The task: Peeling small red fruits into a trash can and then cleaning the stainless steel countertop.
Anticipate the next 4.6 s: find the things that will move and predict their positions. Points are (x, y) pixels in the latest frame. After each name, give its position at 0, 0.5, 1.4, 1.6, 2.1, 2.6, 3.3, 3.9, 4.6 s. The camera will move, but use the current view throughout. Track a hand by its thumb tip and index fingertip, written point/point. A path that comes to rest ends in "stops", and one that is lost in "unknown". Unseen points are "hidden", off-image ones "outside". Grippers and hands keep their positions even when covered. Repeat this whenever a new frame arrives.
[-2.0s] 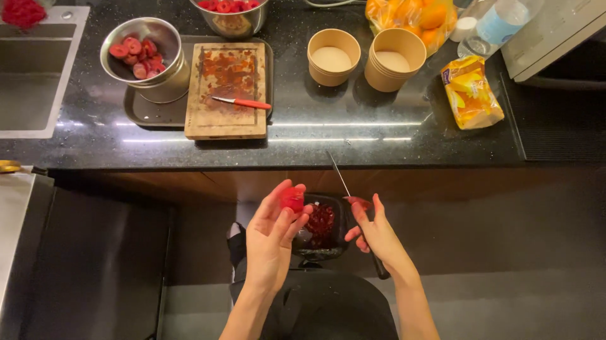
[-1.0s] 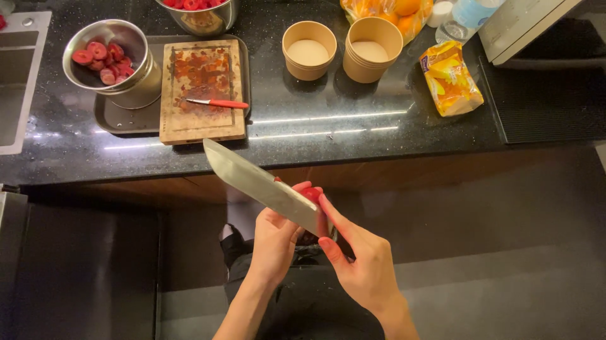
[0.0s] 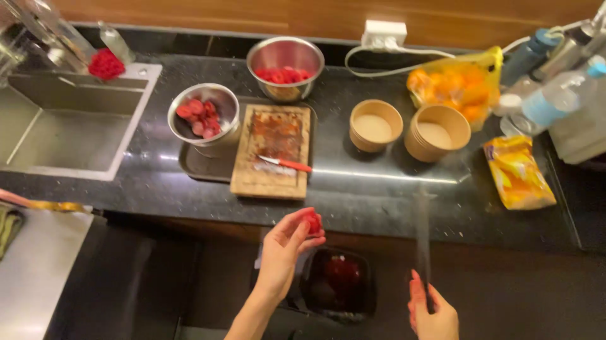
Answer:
large black-handled knife: (423, 244) (404, 207) (345, 161) (318, 173) (289, 136) (307, 153) (266, 159) (354, 227) (355, 237)
small red fruit: (312, 223) (262, 88) hidden hidden hidden hidden hidden hidden hidden
small red fruit: hidden hidden hidden hidden hidden (218, 133) (304, 175) (388, 245) (396, 241)
left hand: (305, 223)/(312, 210) (270, 91)/(262, 85) (198, 136)/(203, 117) (195, 133)/(197, 115) (207, 146)/(203, 134) (221, 137)/(224, 134) (295, 175)/(307, 167) (380, 252)/(389, 240) (393, 267)/(394, 231)
right hand: (415, 285)/(413, 276) (381, 252)/(408, 242) (318, 204)/(345, 190) (303, 195)/(330, 178) (294, 165)/(308, 147) (295, 187)/(309, 173) (287, 201)/(309, 174) (396, 289)/(404, 255) (402, 293)/(420, 248)

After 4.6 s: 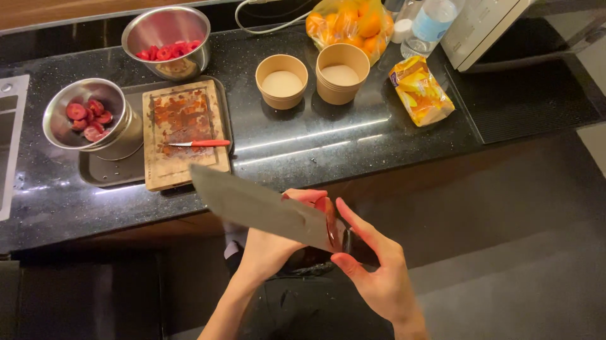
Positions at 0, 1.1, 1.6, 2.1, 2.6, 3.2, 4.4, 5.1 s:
large black-handled knife: (276, 213) (289, 203) (287, 208) (285, 204) (287, 218) (279, 214) (278, 220) (327, 201)
small red fruit: (320, 207) (329, 211) (325, 210) (327, 205) (327, 215) (326, 209) (325, 208) (282, 206)
left hand: (321, 232)/(318, 197) (325, 230)/(324, 197) (315, 234)/(325, 198) (324, 235)/(324, 194) (319, 246)/(318, 204) (323, 239)/(321, 199) (315, 213)/(322, 194) (266, 206)/(279, 192)
right hand: (330, 255)/(340, 208) (336, 248)/(345, 203) (339, 254)/(340, 207) (338, 250)/(344, 206) (340, 263)/(345, 212) (337, 257)/(344, 207) (331, 256)/(340, 209) (337, 228)/(353, 199)

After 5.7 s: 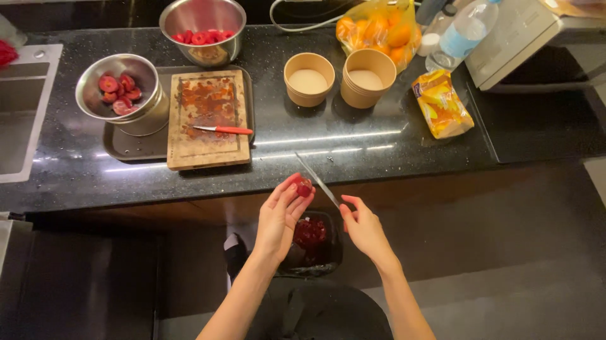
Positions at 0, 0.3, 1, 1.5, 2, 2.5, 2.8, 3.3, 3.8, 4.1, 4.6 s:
large black-handled knife: (324, 187) (320, 163) (277, 188) (280, 180) (280, 179) (284, 190) (287, 179) (283, 195) (294, 190) (298, 189) (301, 184)
small red fruit: (304, 188) (310, 180) (312, 186) (319, 190) (324, 195) (328, 195) (327, 195) (329, 196) (331, 195) (333, 199) (335, 202)
left hand: (289, 187)/(298, 174) (300, 185)/(302, 168) (312, 199)/(306, 172) (313, 210)/(314, 186) (315, 215)/(316, 188) (319, 211)/(321, 181) (322, 216)/(323, 194) (318, 202)/(328, 185) (326, 211)/(327, 185) (327, 218)/(325, 191) (328, 226)/(324, 194)
right hand: (343, 207)/(344, 199) (347, 209)/(348, 182) (324, 229)/(330, 186) (332, 229)/(337, 187) (332, 229)/(337, 191) (331, 236)/(342, 191) (334, 235)/(340, 191) (335, 237)/(343, 195) (341, 238)/(351, 192) (344, 239)/(350, 196) (347, 240)/(349, 200)

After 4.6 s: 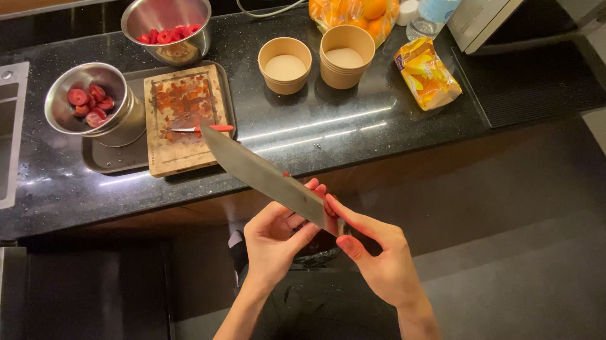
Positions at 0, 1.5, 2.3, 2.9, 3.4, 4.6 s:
large black-handled knife: (282, 187) (339, 191) (258, 138) (237, 133) (207, 134) (203, 144)
small red fruit: (321, 201) (215, 206) (165, 55) hidden hidden hidden
small red fruit: hidden hidden hidden hidden (138, 132) (237, 153)
left hand: (316, 226)/(308, 195) (201, 208)/(213, 196) (176, 67)/(164, 53) (137, 134)/(136, 130) (138, 142)/(143, 125) (227, 174)/(230, 148)
right hand: (335, 240)/(335, 198) (340, 221)/(352, 210) (252, 170)/(270, 150) (233, 163)/(249, 142) (204, 158)/(220, 136) (233, 190)/(254, 154)

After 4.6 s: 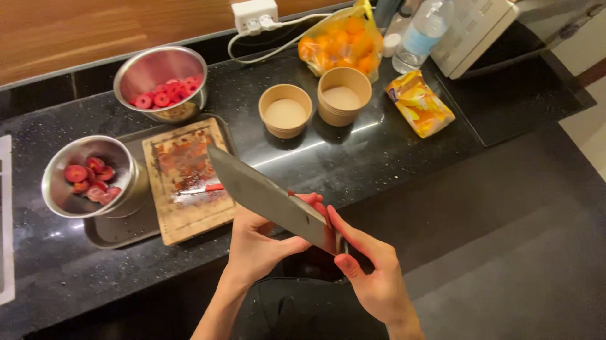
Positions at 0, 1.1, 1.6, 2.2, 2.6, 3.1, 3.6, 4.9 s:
large black-handled knife: (282, 208) (340, 239) (346, 235) (339, 248) (338, 239) (339, 249) (341, 245) (380, 200)
small red fruit: (318, 212) (378, 235) (381, 259) (379, 243) (391, 250) (381, 243) (390, 251) (334, 233)
left hand: (311, 236)/(311, 208) (377, 267)/(371, 235) (381, 276)/(389, 253) (381, 268)/(370, 232) (394, 279)/(397, 249) (381, 272)/(375, 245) (390, 279)/(396, 251) (342, 251)/(340, 219)
right hand: (336, 257)/(335, 209) (405, 277)/(392, 231) (421, 277)/(387, 235) (409, 287)/(389, 236) (406, 282)/(390, 238) (402, 285)/(394, 234) (410, 284)/(393, 238) (421, 237)/(379, 231)

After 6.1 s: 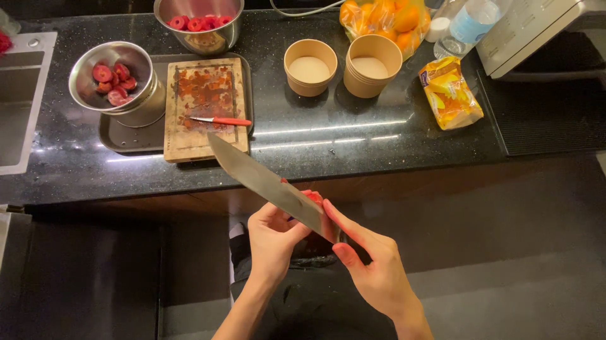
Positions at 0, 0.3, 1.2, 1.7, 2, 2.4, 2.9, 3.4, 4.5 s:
large black-handled knife: (282, 194) (281, 198) (289, 191) (340, 165) (358, 180) (280, 196) (281, 190) (286, 194) (368, 219)
small red fruit: (312, 200) (312, 199) (323, 209) (292, 198) (292, 191) (304, 193) (312, 198) (315, 205) (223, 156)
left hand: (311, 219)/(306, 195) (312, 217)/(309, 195) (317, 228)/(318, 206) (292, 207)/(296, 183) (290, 200)/(288, 177) (302, 207)/(298, 183) (309, 218)/(302, 192) (309, 221)/(310, 199) (227, 159)/(222, 151)
right hand: (329, 245)/(332, 202) (327, 246)/(330, 201) (342, 245)/(339, 201) (370, 229)/(361, 202) (368, 225)/(386, 196) (322, 239)/(326, 197) (325, 242)/(329, 198) (333, 247)/(332, 204) (371, 245)/(363, 247)

